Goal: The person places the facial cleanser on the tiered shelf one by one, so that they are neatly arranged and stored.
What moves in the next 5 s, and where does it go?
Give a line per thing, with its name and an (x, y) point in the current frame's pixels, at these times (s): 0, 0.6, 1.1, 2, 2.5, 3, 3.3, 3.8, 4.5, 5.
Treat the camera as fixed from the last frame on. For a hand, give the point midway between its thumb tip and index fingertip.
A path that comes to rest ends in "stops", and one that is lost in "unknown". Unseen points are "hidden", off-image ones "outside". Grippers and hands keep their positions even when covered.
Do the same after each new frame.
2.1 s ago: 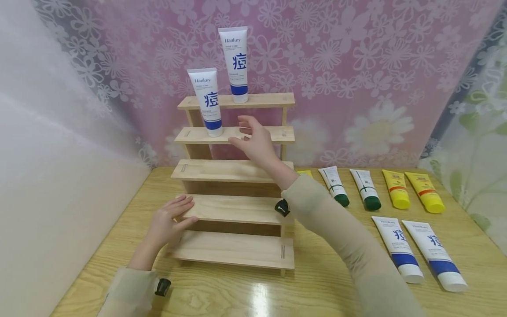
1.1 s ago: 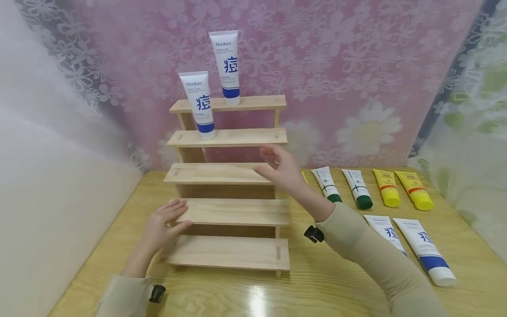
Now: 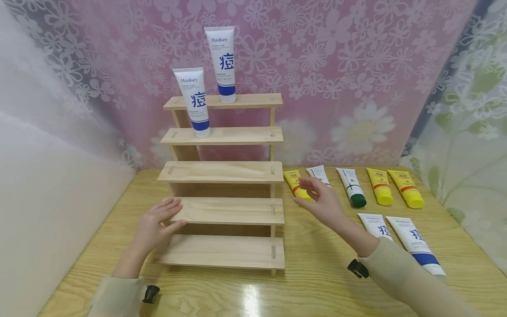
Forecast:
white and blue facial cleanser tube: (379, 230) (379, 230) (379, 230) (379, 230) (379, 230) (379, 230) (383, 244) (382, 244) (383, 245) (382, 240)
right hand: (301, 189) (321, 205) (347, 214) (377, 228) (387, 234) (390, 237) (388, 237) (387, 237) (386, 236) (384, 232)

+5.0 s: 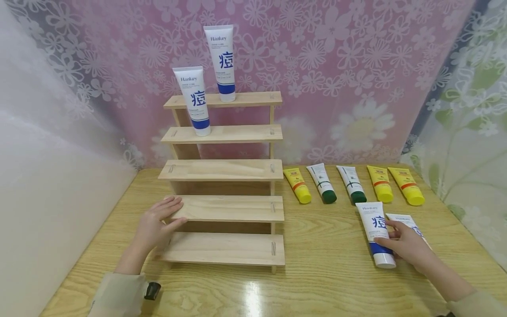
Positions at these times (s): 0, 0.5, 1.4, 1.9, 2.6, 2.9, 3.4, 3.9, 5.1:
white and blue facial cleanser tube: (377, 233) (369, 222) (347, 196) (333, 184) (311, 165) (306, 153) (298, 130) (285, 108) (261, 96)
right hand: (384, 229) (375, 219) (356, 194) (341, 185) (319, 167) (314, 157) (305, 135) (291, 114) (268, 101)

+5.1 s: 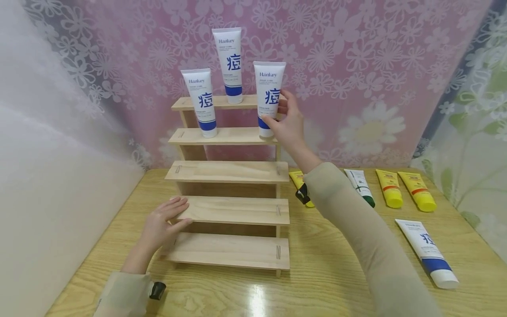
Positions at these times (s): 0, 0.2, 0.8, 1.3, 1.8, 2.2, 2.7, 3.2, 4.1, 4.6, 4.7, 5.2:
right hand: (275, 104) (275, 102) (272, 105) (273, 106) (273, 112) (274, 111) (274, 111) (281, 114) (310, 151) (330, 174) (335, 177) (354, 193)

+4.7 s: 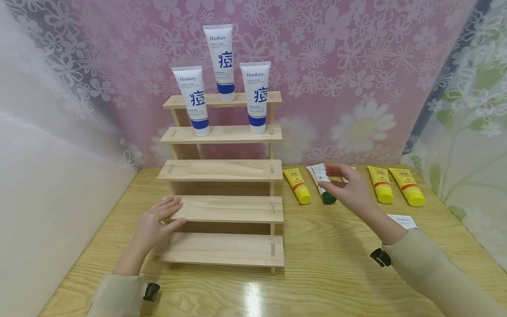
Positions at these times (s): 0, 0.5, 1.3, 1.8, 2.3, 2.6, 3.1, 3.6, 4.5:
white and blue facial cleanser tube: (405, 222) (405, 222) (405, 222) (405, 222) (405, 222) (405, 222) (405, 222) (415, 246) (412, 245)
right hand: (327, 174) (346, 189) (380, 209) (397, 218) (411, 227) (418, 230) (422, 234) (422, 236) (419, 240)

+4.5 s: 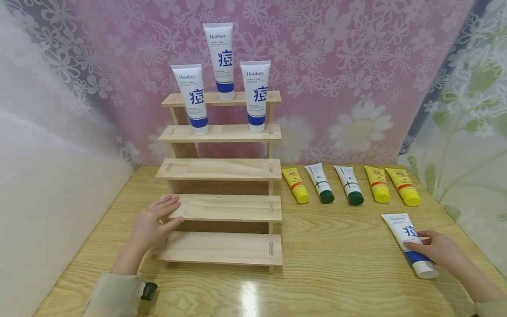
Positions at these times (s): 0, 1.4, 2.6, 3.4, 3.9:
white and blue facial cleanser tube: (410, 244) (404, 237) (378, 225) (361, 212) (351, 207)
right hand: (415, 239) (410, 230) (384, 221) (367, 209) (356, 203)

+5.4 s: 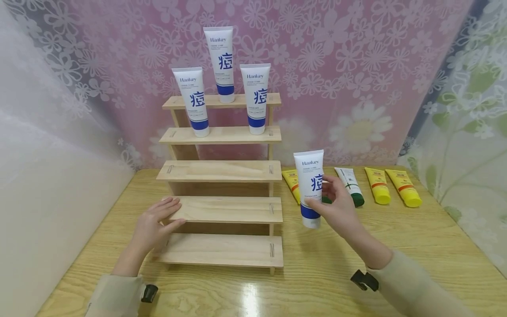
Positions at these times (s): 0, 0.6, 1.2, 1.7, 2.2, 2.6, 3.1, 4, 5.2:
white and blue facial cleanser tube: (311, 188) (291, 180) (271, 172) (252, 161) (236, 154) (228, 144) (224, 143) (225, 145) (211, 144)
right hand: (317, 187) (299, 181) (278, 174) (259, 162) (243, 155) (235, 146) (232, 145) (233, 148) (221, 149)

